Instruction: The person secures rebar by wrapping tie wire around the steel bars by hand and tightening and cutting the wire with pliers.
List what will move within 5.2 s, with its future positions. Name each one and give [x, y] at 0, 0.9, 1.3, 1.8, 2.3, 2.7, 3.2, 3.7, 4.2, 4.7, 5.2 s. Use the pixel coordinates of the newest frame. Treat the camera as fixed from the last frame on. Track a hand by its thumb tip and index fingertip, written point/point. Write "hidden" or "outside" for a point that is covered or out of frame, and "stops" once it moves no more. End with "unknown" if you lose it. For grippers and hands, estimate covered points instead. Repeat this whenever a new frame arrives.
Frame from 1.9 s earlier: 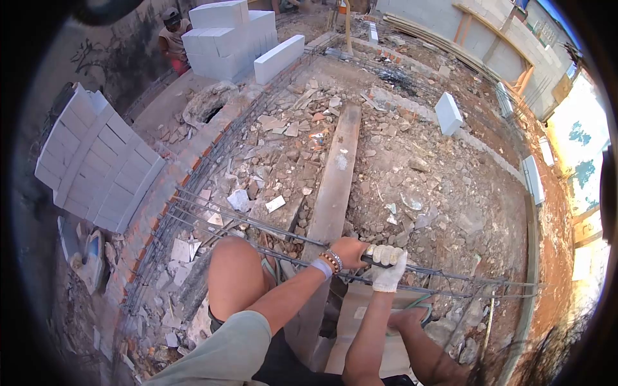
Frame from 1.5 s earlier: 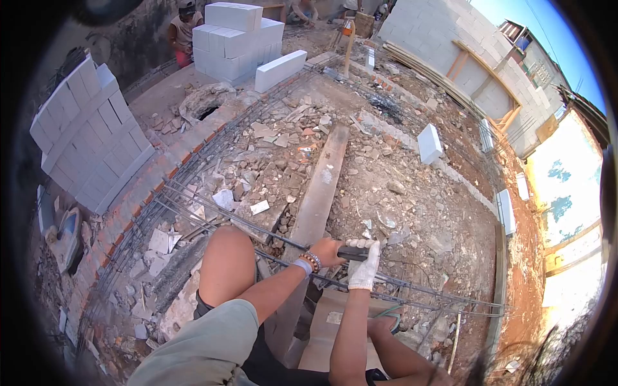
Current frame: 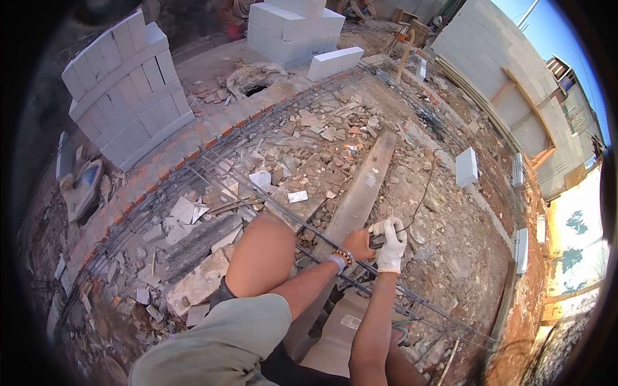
black-handled pliers with red bands: [375, 242] hidden hidden [383, 254] [377, 247] [376, 242] [375, 241] [363, 230] [387, 314] [371, 300] [333, 312]
length of thin dark tie wire: [417, 210] [420, 217] [439, 247] [438, 264] [443, 265] [430, 258] [439, 255] [424, 217] [440, 320] [443, 343] [448, 367]
left hand: [375, 248]/[372, 236] [377, 250]/[373, 249] [382, 251]/[379, 252] [386, 251]/[391, 241] [382, 262]/[385, 238] [377, 254]/[374, 238] [378, 245]/[376, 239] [373, 241]/[368, 231] [379, 327]/[378, 310] [366, 318]/[369, 296] [325, 321]/[331, 307]
right hand: [386, 222]/[386, 222] [398, 214]/[412, 232] [403, 238]/[409, 245] [402, 229]/[407, 243] [405, 227]/[402, 237] [386, 229]/[394, 223] [396, 217]/[392, 227] [372, 208]/[370, 216] [435, 304]/[423, 302] [443, 338]/[430, 336] [465, 369]/[454, 358]

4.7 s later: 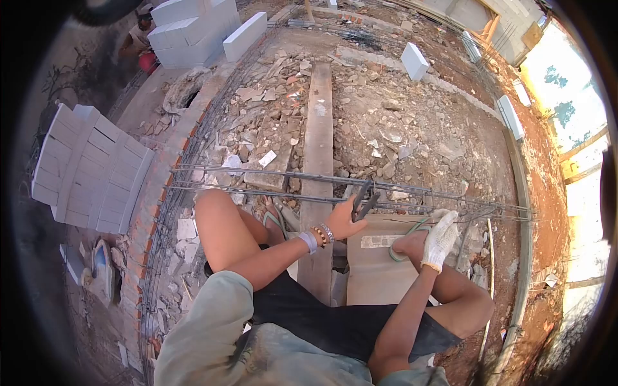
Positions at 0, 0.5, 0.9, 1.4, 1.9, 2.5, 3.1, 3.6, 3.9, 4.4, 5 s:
black-handled pliers with red bands: [361, 205] [342, 237] [342, 238] [330, 240] stops
length of thin dark tie wire: [455, 216] [471, 237] [458, 229] [436, 225] [431, 233] [390, 221] [371, 204] [379, 221] [375, 226] [370, 220] [350, 197]
left hand: [365, 223]/[358, 203] [339, 249]/[337, 233] [340, 248]/[338, 228] [364, 196]/[383, 207] [382, 211]/[392, 229] [378, 185]/[387, 207] [357, 159]/[370, 177] [314, 167]/[311, 162] [329, 170]/[322, 171] [339, 174]/[326, 177] [342, 172]/[335, 171]
right hand: [450, 210]/[439, 215] [490, 233]/[472, 225] [475, 220]/[455, 221] [459, 218]/[437, 219] [439, 230]/[441, 228] [394, 223]/[389, 234] [374, 208]/[368, 211] [349, 192]/[349, 195] [354, 190]/[354, 193] [351, 190]/[351, 192] [345, 192]/[344, 191]

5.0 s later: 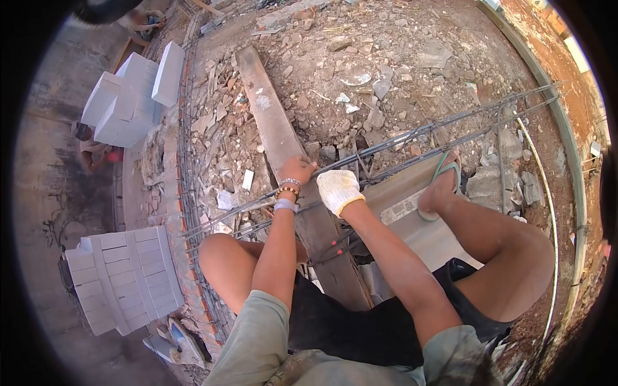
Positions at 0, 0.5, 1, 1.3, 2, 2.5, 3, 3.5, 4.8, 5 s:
black-handled pliers with red bands: [339, 246] [339, 246] [339, 246] [339, 246] [339, 246] [339, 246] [339, 247] [341, 243] [322, 180] [313, 155]
length of thin dark tie wire: [338, 187] [323, 179] [316, 175] [309, 166] [289, 101] [295, 86] [258, 120] [259, 166] [252, 152] [247, 161]
left hand: [314, 163]/[309, 164] [314, 168]/[311, 166] [308, 176]/[307, 172] [309, 178]/[307, 174] [309, 179]/[311, 174] [314, 176]/[314, 173] [317, 169]/[318, 163] [313, 166]/[311, 161] [277, 175]/[275, 171] [274, 173]/[274, 167]
right hand: [326, 188]/[326, 187] [320, 183]/[322, 182] [322, 174]/[323, 171] [318, 172]/[319, 168] [291, 145]/[293, 141] [296, 136]/[296, 132] [361, 220]/[378, 224] [346, 221]/[352, 212] [337, 151]/[346, 119] [325, 128]/[322, 102]

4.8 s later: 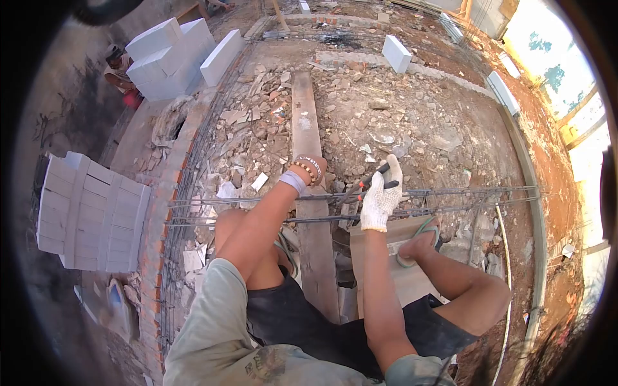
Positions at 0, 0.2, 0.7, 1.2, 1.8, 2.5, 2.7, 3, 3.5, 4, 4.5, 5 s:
black-handled pliers with red bands: [366, 188] [359, 172] [341, 172] [334, 167] [332, 169] [334, 167] [330, 170] [330, 170] [329, 172] [329, 173] [329, 171] [327, 168]
length of thin dark tie wire: [301, 154] [296, 159] [288, 154] [289, 152] [280, 151] [284, 152] [283, 151] [286, 150] [285, 143] [277, 172] [314, 134] [297, 148]
left hand: [313, 180]/[312, 177] [314, 177]/[315, 173] [311, 174]/[309, 170] [317, 170]/[315, 169] [307, 171]/[307, 170] [308, 170]/[308, 170] [307, 170]/[308, 169] [311, 173]/[312, 168] [314, 170]/[312, 169] [308, 205]/[296, 188] [330, 186]/[324, 171] [343, 173]/[332, 149]
right hand: [378, 175]/[391, 158] [369, 159]/[376, 141] [355, 160]/[365, 138] [349, 156]/[348, 133] [347, 162]/[346, 136] [356, 158]/[361, 129] [350, 162]/[351, 132] [349, 162]/[350, 134] [347, 143]/[347, 139] [345, 138]/[339, 138] [350, 139]/[350, 130] [334, 139]/[326, 152]

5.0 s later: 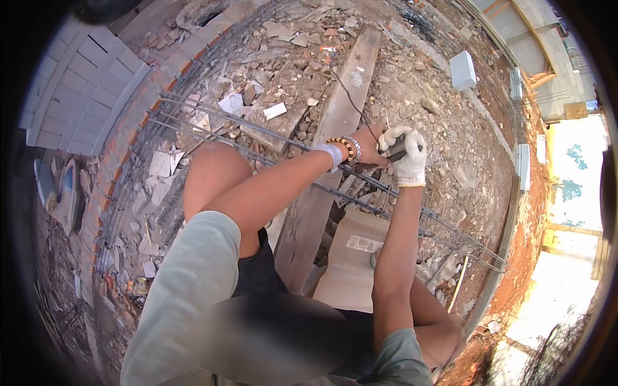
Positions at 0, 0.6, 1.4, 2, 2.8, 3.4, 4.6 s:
black-handled pliers with red bands: [386, 154] [396, 149] [401, 163] [404, 162] [406, 169] [408, 175] [400, 197]
length of thin dark tie wire: [357, 108] [393, 110] [459, 156] [465, 157] [458, 185] [453, 188] [435, 213]
left hand: [387, 162]/[388, 130] [400, 168]/[397, 155] [400, 180]/[388, 166] [403, 179]/[391, 162] [399, 181]/[397, 175] [400, 182]/[397, 176] [387, 197]/[395, 186]
right hand: [412, 130]/[392, 135] [380, 131]/[432, 142] [435, 143]/[427, 145] [439, 142]/[428, 144] [425, 151]/[434, 167] [427, 158]/[431, 169] [427, 194]/[418, 185]

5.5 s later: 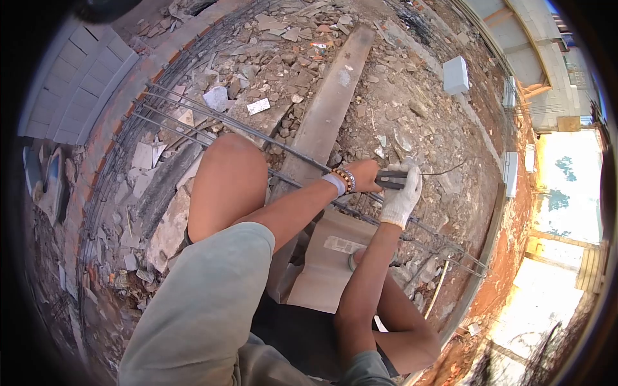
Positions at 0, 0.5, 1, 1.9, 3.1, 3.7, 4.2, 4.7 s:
black-handled pliers with red bands: [382, 179] [385, 176] [383, 163] [371, 160] [382, 230] [317, 249] [313, 236] [343, 287]
length of thin dark tie wire: [432, 174] [436, 174] [437, 160] [428, 161] [459, 272] [462, 307] [462, 312] [451, 299]
left hand: [377, 192]/[368, 180] [376, 183]/[375, 176] [377, 184]/[376, 168] [373, 178]/[369, 160] [376, 248]/[375, 220] [298, 249]/[305, 241] [302, 246]/[297, 228] [409, 254]/[414, 253]
right hand: [416, 168]/[409, 166] [406, 161]/[416, 171] [411, 144]/[407, 154] [388, 140]/[393, 141] [506, 256]/[486, 245] [487, 308]/[469, 308] [482, 310]/[466, 307] [470, 302]/[456, 296]

